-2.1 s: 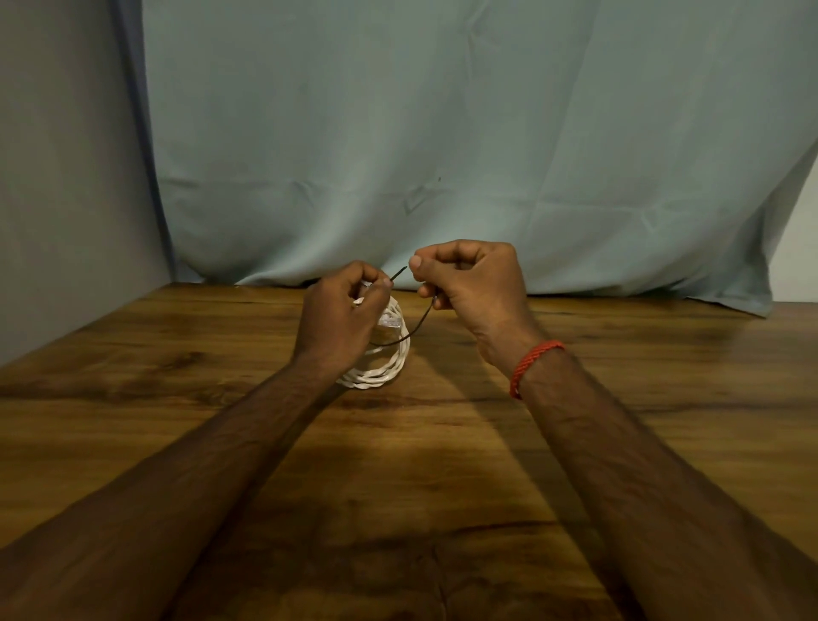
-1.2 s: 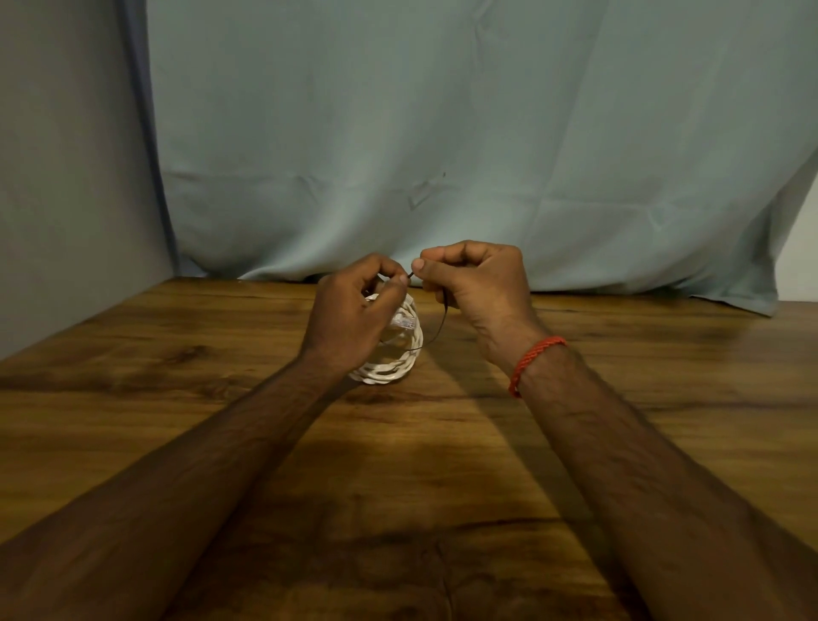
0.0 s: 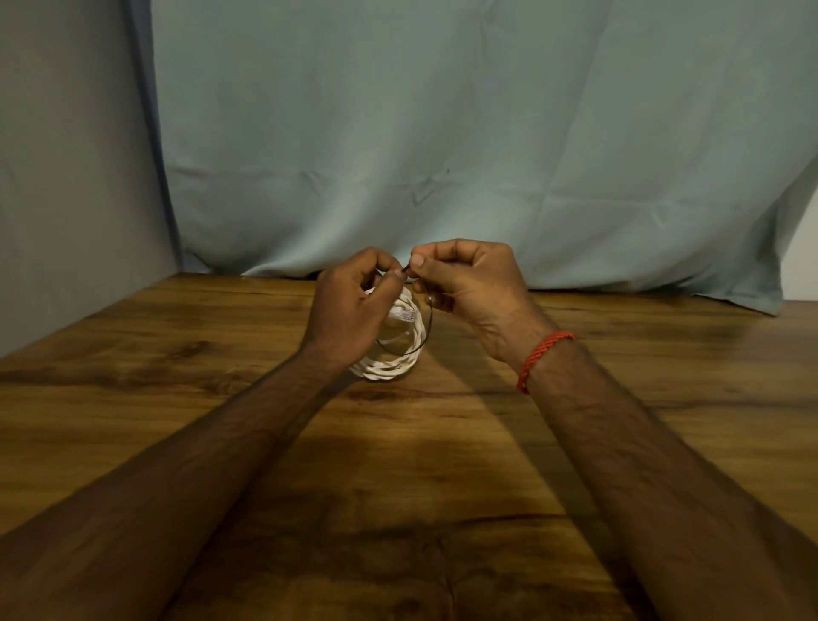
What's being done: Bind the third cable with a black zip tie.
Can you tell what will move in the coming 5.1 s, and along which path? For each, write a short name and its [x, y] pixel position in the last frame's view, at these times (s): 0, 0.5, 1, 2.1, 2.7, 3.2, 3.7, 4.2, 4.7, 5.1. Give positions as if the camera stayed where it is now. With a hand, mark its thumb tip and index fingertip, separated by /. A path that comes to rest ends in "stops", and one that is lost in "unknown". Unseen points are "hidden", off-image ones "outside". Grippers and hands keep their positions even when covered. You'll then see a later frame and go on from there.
coiled white cable: [389, 334] [391, 341] [392, 338] [399, 347] [394, 335] [421, 333] [414, 340] [394, 318] [370, 306] [365, 302]
black zip tie: [428, 325] [414, 283] [425, 260] [453, 256] [432, 222] [466, 205] [457, 225] [416, 267] [374, 309] [365, 311]
left hand: [397, 271]/[401, 280] [399, 274]/[414, 284] [389, 277]/[413, 281] [419, 286]/[417, 298] [393, 270]/[403, 284] [413, 269]/[427, 281] [400, 277]/[411, 295] [370, 256]/[393, 264] [340, 248]/[360, 261] [333, 240]/[346, 259]
right hand: [413, 264]/[414, 259] [438, 242]/[434, 247] [465, 212]/[461, 208] [511, 217]/[508, 221] [417, 254]/[408, 258] [448, 226]/[434, 238] [441, 250]/[432, 259] [418, 262]/[416, 298] [398, 262]/[393, 288] [403, 254]/[386, 281]

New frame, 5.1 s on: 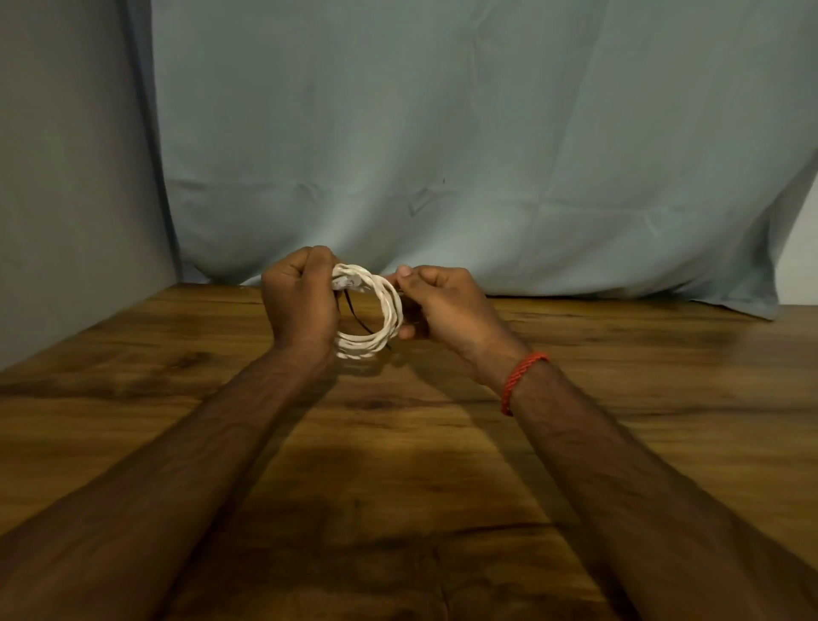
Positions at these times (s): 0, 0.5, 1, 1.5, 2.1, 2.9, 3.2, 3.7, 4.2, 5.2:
coiled white cable: [360, 312] [377, 321] [383, 338] [412, 340] [395, 332] [375, 322] [370, 326] [377, 335] [375, 336] [391, 347]
black zip tie: [360, 321] [395, 338] [398, 282] [433, 266] [400, 295] [355, 335] [363, 344] [369, 338] [365, 322] [382, 251]
left hand: [328, 253]/[342, 271] [346, 264]/[353, 282] [372, 276]/[385, 286] [415, 269]/[404, 310] [374, 266]/[372, 291] [343, 260]/[350, 292] [354, 269]/[365, 292] [374, 282]/[385, 294] [374, 281]/[376, 303] [375, 285]/[379, 312]
right hand: [398, 265]/[382, 292] [369, 321]/[364, 306] [407, 277]/[404, 280] [447, 248]/[447, 249] [396, 308]/[399, 312] [397, 279]/[394, 283] [374, 326]/[379, 326] [370, 351]/[365, 349] [362, 357]/[367, 359] [384, 286]/[378, 260]

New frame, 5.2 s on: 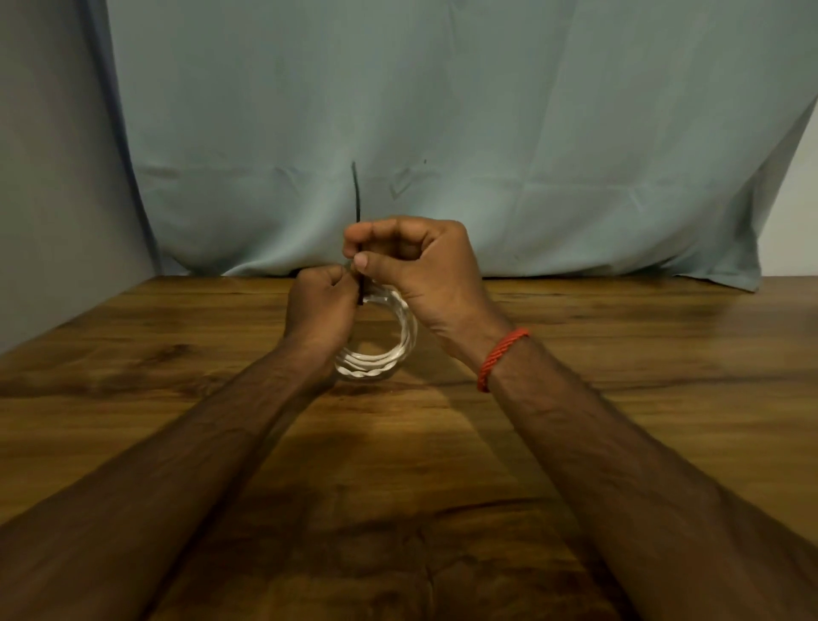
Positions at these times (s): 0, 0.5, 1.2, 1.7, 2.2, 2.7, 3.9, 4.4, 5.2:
coiled white cable: [374, 330] [375, 313] [398, 321] [394, 321] [350, 289] [359, 300] [358, 301] [362, 295] [368, 303]
black zip tie: [358, 230] [363, 227] [412, 227] [373, 254] [337, 279] [346, 288] [334, 269] [332, 264] [345, 258]
left hand: [355, 267]/[361, 295] [356, 234]/[358, 284] [397, 254]/[385, 283] [388, 252]/[385, 281] [322, 235]/[324, 257] [340, 250]/[336, 272] [339, 250]/[341, 266] [326, 248]/[340, 266] [335, 251]/[343, 260]
right hand: [362, 267]/[355, 240] [359, 236]/[397, 191] [393, 243]/[423, 222] [383, 270]/[393, 265] [356, 254]/[371, 254] [373, 278]/[371, 276] [355, 256]/[365, 272] [352, 244]/[367, 257] [343, 261]/[365, 258]

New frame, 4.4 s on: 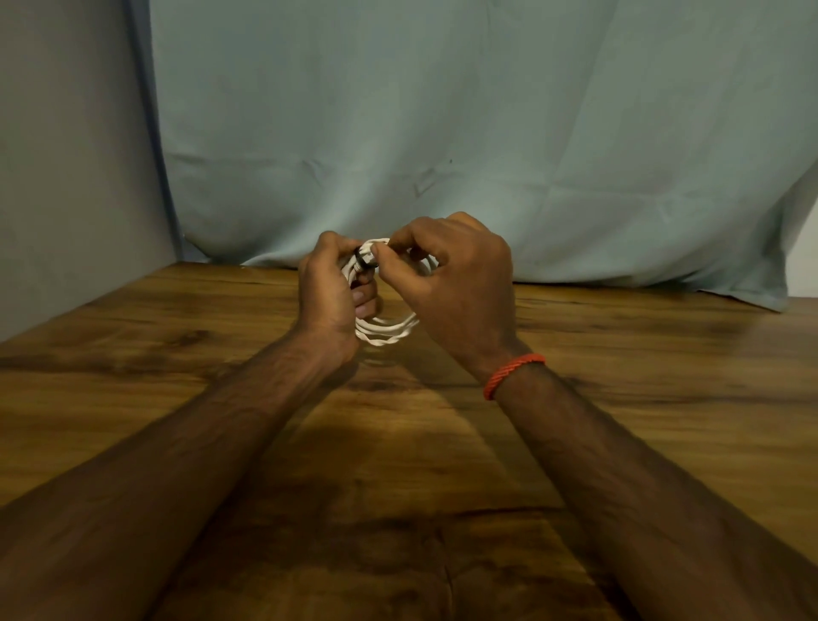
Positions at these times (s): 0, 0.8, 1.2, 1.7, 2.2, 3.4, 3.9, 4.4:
coiled white cable: [386, 292] [393, 300] [393, 291] [400, 290] [397, 290] [398, 295] stops
black zip tie: [362, 259] [374, 254] [382, 249] [391, 257] [392, 257] [395, 264] stops
left hand: [353, 243]/[367, 262] [363, 246]/[371, 256] [370, 243]/[368, 254] [379, 240]/[377, 256] [382, 238]/[383, 250] [381, 232]/[391, 253] [374, 240]/[396, 249] [380, 246]/[398, 247]
right hand: [383, 240]/[397, 254] [373, 257]/[395, 255] [390, 249]/[395, 243] [400, 258]/[399, 265] [400, 253]/[392, 245] [407, 251]/[396, 254] [399, 266]/[412, 247] [397, 259]/[419, 255]

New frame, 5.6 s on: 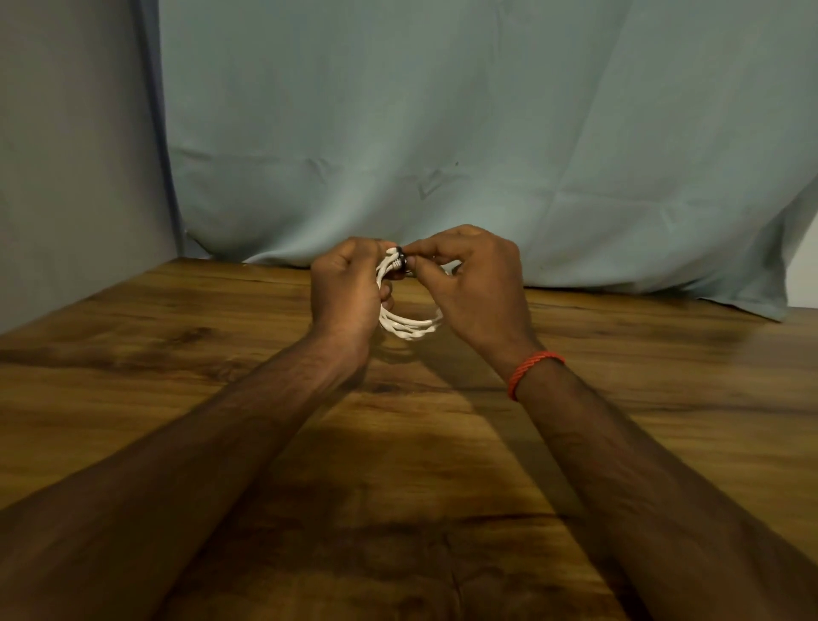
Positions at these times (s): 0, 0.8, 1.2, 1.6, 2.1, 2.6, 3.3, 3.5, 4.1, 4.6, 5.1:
coiled white cable: [412, 293] [415, 292] [421, 293] [418, 282] [419, 286] [424, 280] [423, 284] [427, 283] [439, 265] [600, 272] hidden
black zip tie: [401, 261] [407, 260] [416, 258] [407, 247] [410, 251] [416, 251] [411, 251] [416, 256] [430, 236] [566, 224] outside
left hand: [377, 252]/[397, 251] [391, 251]/[399, 249] [395, 254]/[405, 245] [392, 245]/[402, 239] [403, 254]/[405, 247] [405, 252]/[405, 242] [401, 253]/[397, 245] [400, 252]/[395, 240] [400, 241]/[415, 251] [527, 248]/[540, 275] outside
right hand: [413, 255]/[402, 246] [424, 256]/[422, 268] [426, 251]/[422, 255] [421, 247]/[427, 248] [432, 257]/[417, 259] [430, 247]/[420, 258] [417, 252]/[418, 221] [438, 228]/[454, 201] [473, 216]/[455, 240] [611, 225]/[593, 238] outside

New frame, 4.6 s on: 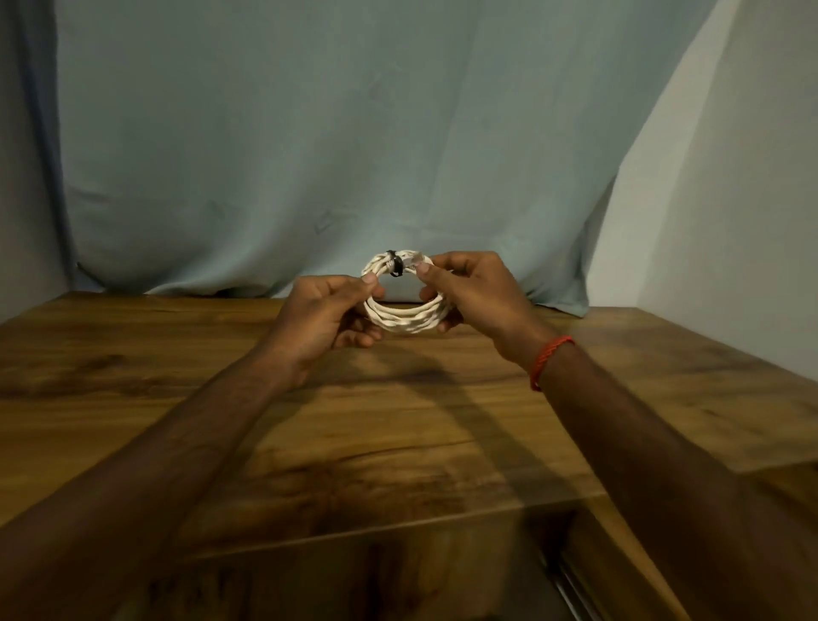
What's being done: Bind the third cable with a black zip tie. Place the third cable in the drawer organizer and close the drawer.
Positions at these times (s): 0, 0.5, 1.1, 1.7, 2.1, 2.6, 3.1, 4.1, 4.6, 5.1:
coiled white cable: [405, 292] [682, 393] outside outside outside outside hidden hidden hidden hidden
black zip tie: [396, 262] [627, 338] outside outside outside hidden hidden hidden hidden hidden
wooden drawer: [677, 576] [677, 576] [677, 576] [677, 576] [677, 576] [677, 576] outside outside outside [756, 553]
left hand: [373, 278]/[386, 294] [602, 358]/[593, 376] outside outside outside outside unknown
right hand: [420, 263]/[416, 270] [667, 367]/[649, 347] outside outside outside outside outside outside outside [730, 551]/[804, 530]

